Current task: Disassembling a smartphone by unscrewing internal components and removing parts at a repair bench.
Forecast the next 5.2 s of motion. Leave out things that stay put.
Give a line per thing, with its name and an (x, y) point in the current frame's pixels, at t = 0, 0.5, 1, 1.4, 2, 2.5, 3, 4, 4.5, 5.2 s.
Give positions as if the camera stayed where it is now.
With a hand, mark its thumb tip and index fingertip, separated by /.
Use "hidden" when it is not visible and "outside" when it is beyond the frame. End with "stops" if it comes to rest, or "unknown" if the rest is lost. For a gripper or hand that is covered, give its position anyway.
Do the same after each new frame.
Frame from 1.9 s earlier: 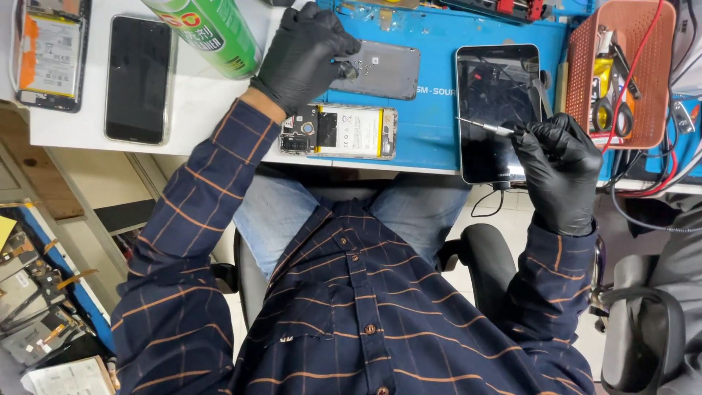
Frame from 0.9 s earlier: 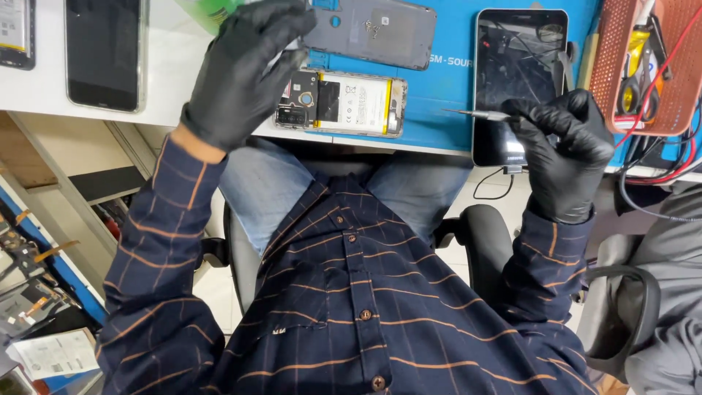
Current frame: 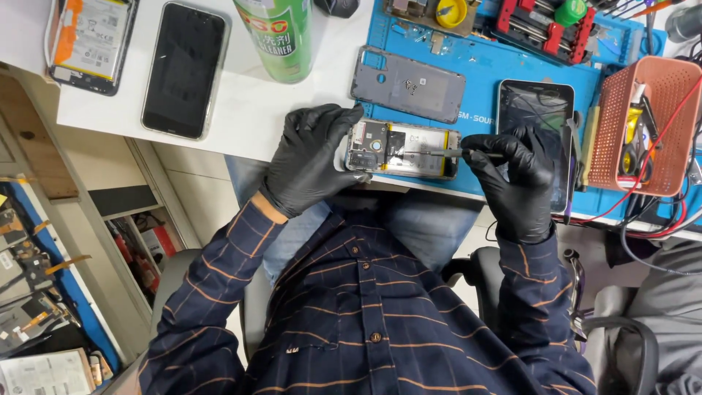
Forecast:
silver precision screwdriver: (454, 154) (451, 160) (426, 142) (406, 132) (402, 132) (393, 133) (486, 131) hidden hidden hidden
left hand: (364, 176)/(358, 110) (365, 174)/(356, 108) (365, 175)/(355, 106) (351, 172)/(348, 101) (346, 169)/(347, 98) (355, 164)/(344, 104) (359, 167)/(355, 111) (362, 163)/(352, 108) (360, 166)/(352, 107) (362, 169)/(354, 105)
right hand: (463, 147)/(468, 141) (457, 150)/(465, 147) (427, 138)/(436, 136) (411, 123)/(416, 118) (409, 127)/(413, 121) (401, 124)/(411, 121) (499, 118)/(506, 123) (379, 148)/(383, 141) (354, 157)/(362, 141) (380, 161)/(362, 151)

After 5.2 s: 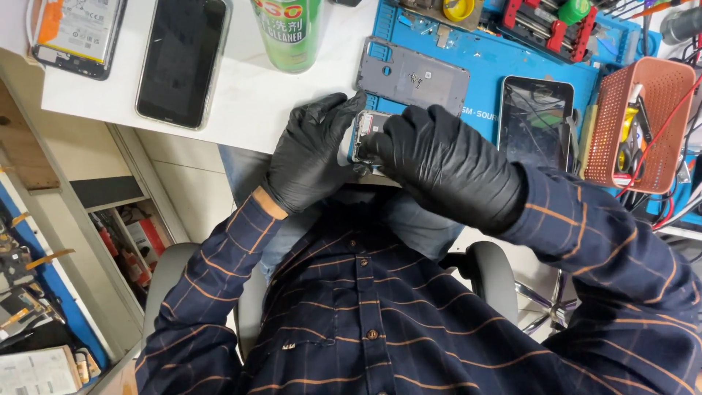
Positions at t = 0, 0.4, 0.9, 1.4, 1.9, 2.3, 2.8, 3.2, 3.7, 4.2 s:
silver precision screwdriver: hidden hidden (404, 153) (399, 151) hidden hidden hidden hidden (466, 112) (495, 106)
small scrap of shiny clear film: hidden hidden hidden hidden hidden hidden hidden (367, 153) (380, 134) (407, 117)
left hand: (365, 163)/(360, 97) (372, 164)/(360, 97) (371, 165)/(362, 99) (369, 165)/(362, 99) (366, 160)/(361, 99) (368, 162)/(361, 101) (373, 157)/(361, 102) (373, 160)/(375, 122) (391, 129)/(388, 110) (420, 107)/(413, 105)
right hand: (390, 155)/(371, 145) (379, 154)/(374, 148) (414, 147)/(417, 142) (405, 148)/(411, 148) (403, 148)/(356, 139) (381, 148)/(372, 148) (383, 154)/(376, 148) (424, 137)/(411, 148) (489, 95)/(478, 98) (523, 88)/(510, 90)

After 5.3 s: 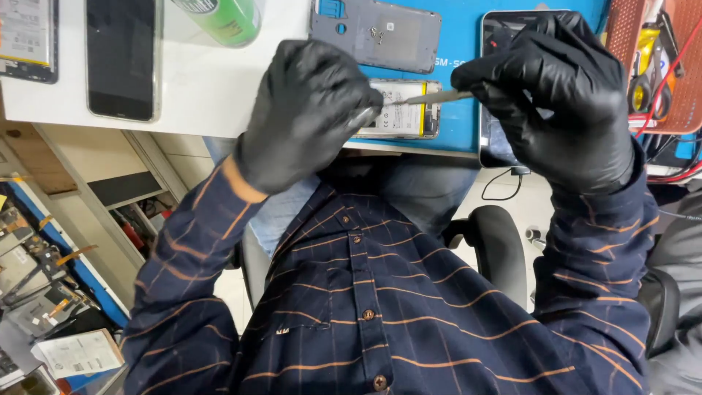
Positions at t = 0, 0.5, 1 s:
silver precision screwdriver: (445, 97) (535, 73) (614, 40)
small scrap of shiny clear film: (363, 117) (172, 193) hidden
left hand: (379, 98)/(370, 107) (175, 188)/(169, 202) (268, 202)/(269, 163)
right hand: (478, 78)/(460, 75) (594, 41)/(577, 62) (643, 62)/(657, 42)

